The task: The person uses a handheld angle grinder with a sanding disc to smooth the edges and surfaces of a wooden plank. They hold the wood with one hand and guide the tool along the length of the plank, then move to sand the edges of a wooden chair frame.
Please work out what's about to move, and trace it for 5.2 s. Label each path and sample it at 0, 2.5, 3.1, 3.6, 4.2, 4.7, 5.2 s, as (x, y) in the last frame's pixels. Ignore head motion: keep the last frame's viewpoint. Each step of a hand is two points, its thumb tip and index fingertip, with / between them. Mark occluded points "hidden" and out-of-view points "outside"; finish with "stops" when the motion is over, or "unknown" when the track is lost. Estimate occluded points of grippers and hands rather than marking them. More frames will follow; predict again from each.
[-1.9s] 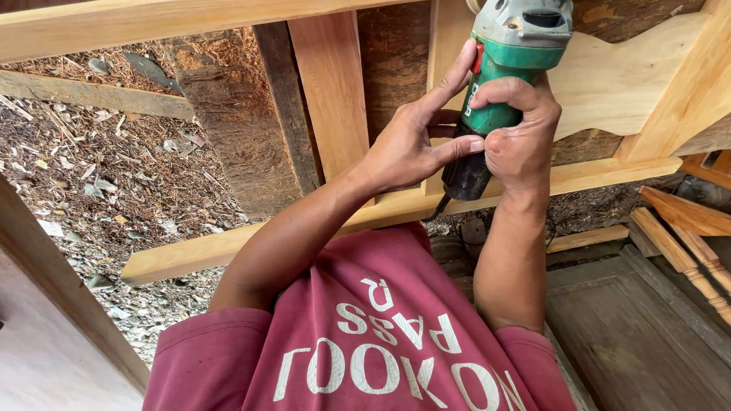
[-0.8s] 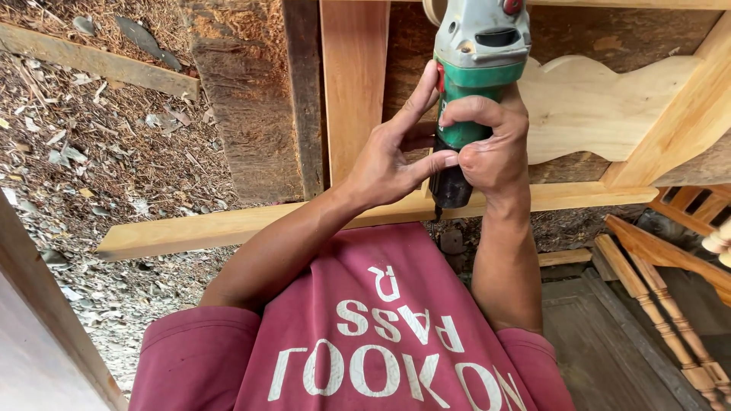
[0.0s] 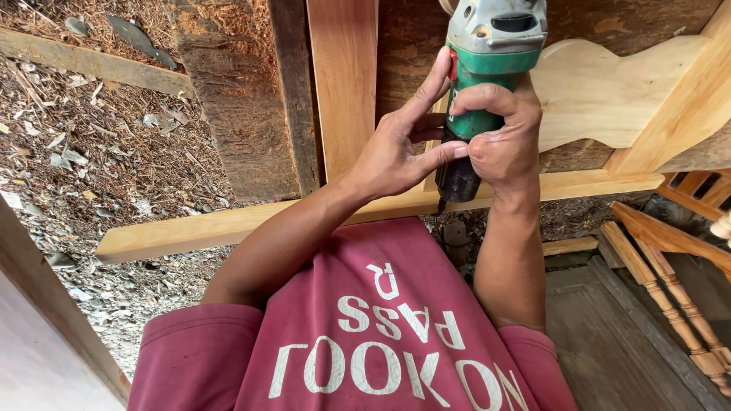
green and grey angle grinder: (485, 80) outside (680, 36) (586, 41) (604, 40) (627, 41) (650, 45)
wooden chair back frame: (448, 69) (452, 81) (463, 76) stops
left hand: (468, 148)/(445, 55) (491, 26)/outside (621, 149)/(604, 52) (575, 129)/(540, 54) (592, 125)/(561, 46) (607, 125)/(584, 46) (628, 125)/(613, 42)
right hand: (482, 135)/(457, 118) outside/(728, 269) (654, 126)/(620, 93) (566, 112)/(554, 103) (585, 107)/(573, 96) (604, 105)/(597, 97) (621, 102)/(618, 98)

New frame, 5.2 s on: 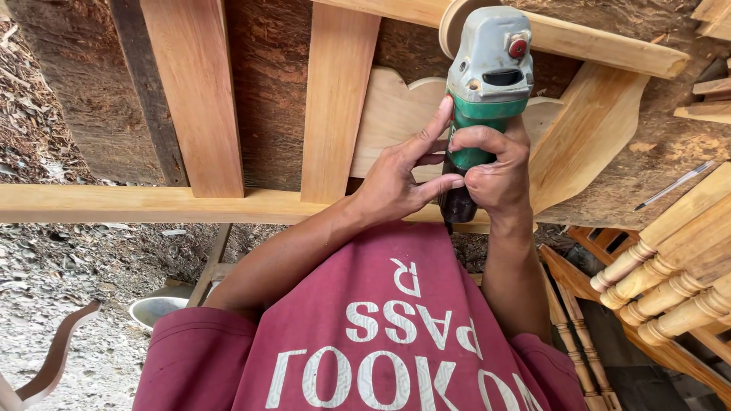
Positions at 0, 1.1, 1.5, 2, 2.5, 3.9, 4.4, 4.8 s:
green and grey angle grinder: (484, 108) (414, 92) (424, 95) (449, 101) (476, 108) (540, 123) (560, 127) (578, 130)
left hand: (464, 179)/(449, 99) (410, 169)/(371, 93) (416, 170)/(381, 94) (435, 175)/(408, 98) (457, 178)/(438, 101) (511, 190)/(506, 113) (530, 191)/(529, 116) (544, 195)/(547, 120)
right hand: (470, 157)/(456, 152) (416, 147)/(390, 145) (429, 149)/(397, 144) (444, 155)/(418, 148) (466, 156)/(447, 153) (524, 179)/(507, 159) (539, 180)/(526, 161) (558, 185)/(542, 163)

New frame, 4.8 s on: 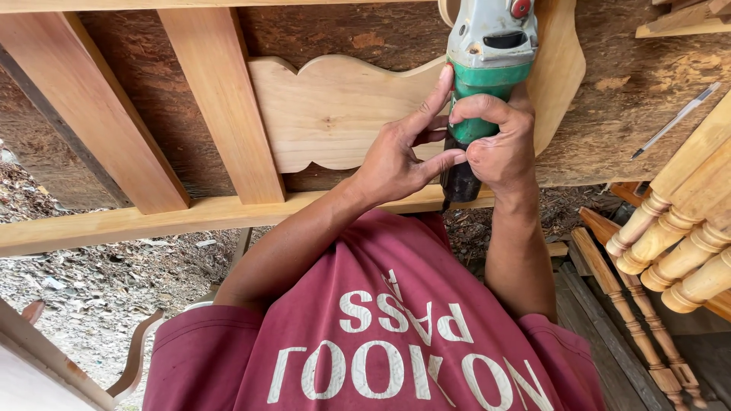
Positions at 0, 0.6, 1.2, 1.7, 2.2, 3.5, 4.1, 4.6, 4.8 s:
green and grey angle grinder: (487, 78) (514, 79) (514, 74) (505, 59) (514, 52) (477, 47) (422, 142) (541, 185) (558, 216)
wooden chair back frame: (228, 108) (228, 108) (228, 108) (228, 108) (228, 108) (228, 108) (228, 108) (218, 124) (220, 126)
left hand: (466, 159)/(446, 74) (489, 158)/(475, 72) (484, 147)/(483, 62) (472, 144)/(476, 54) (484, 142)/(492, 48) (455, 142)/(443, 43) (368, 139)/(433, 133) (422, 202)/(418, 178) (314, 159)/(298, 150)
right hand: (483, 145)/(457, 124) (506, 144)/(482, 122) (465, 138)/(487, 109) (480, 125)/(486, 98) (487, 119)/(492, 96) (463, 122)/(464, 104) (440, 189)/(417, 194) (522, 254)/(508, 207) (540, 277)/(532, 226)

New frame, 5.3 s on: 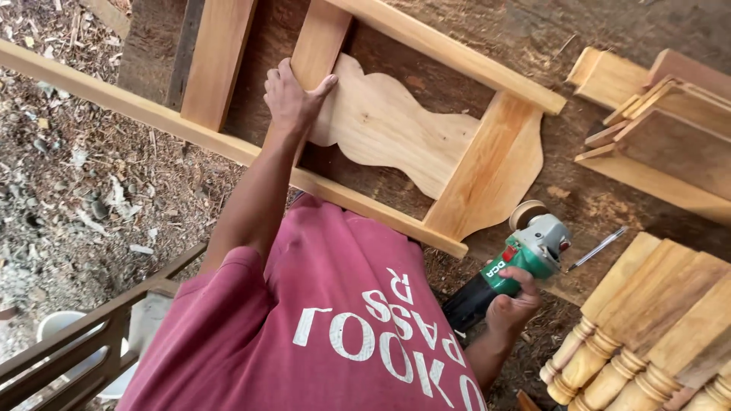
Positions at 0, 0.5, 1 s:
green and grey angle grinder: (514, 265) (524, 282) (418, 351)
wooden chair back frame: (308, 78) (301, 91) outside
left hand: (336, 77)/(287, 65) (332, 73)/(288, 73) outside
right hand: (502, 302)/(500, 278) (507, 317)/(505, 292) (400, 370)/(407, 351)

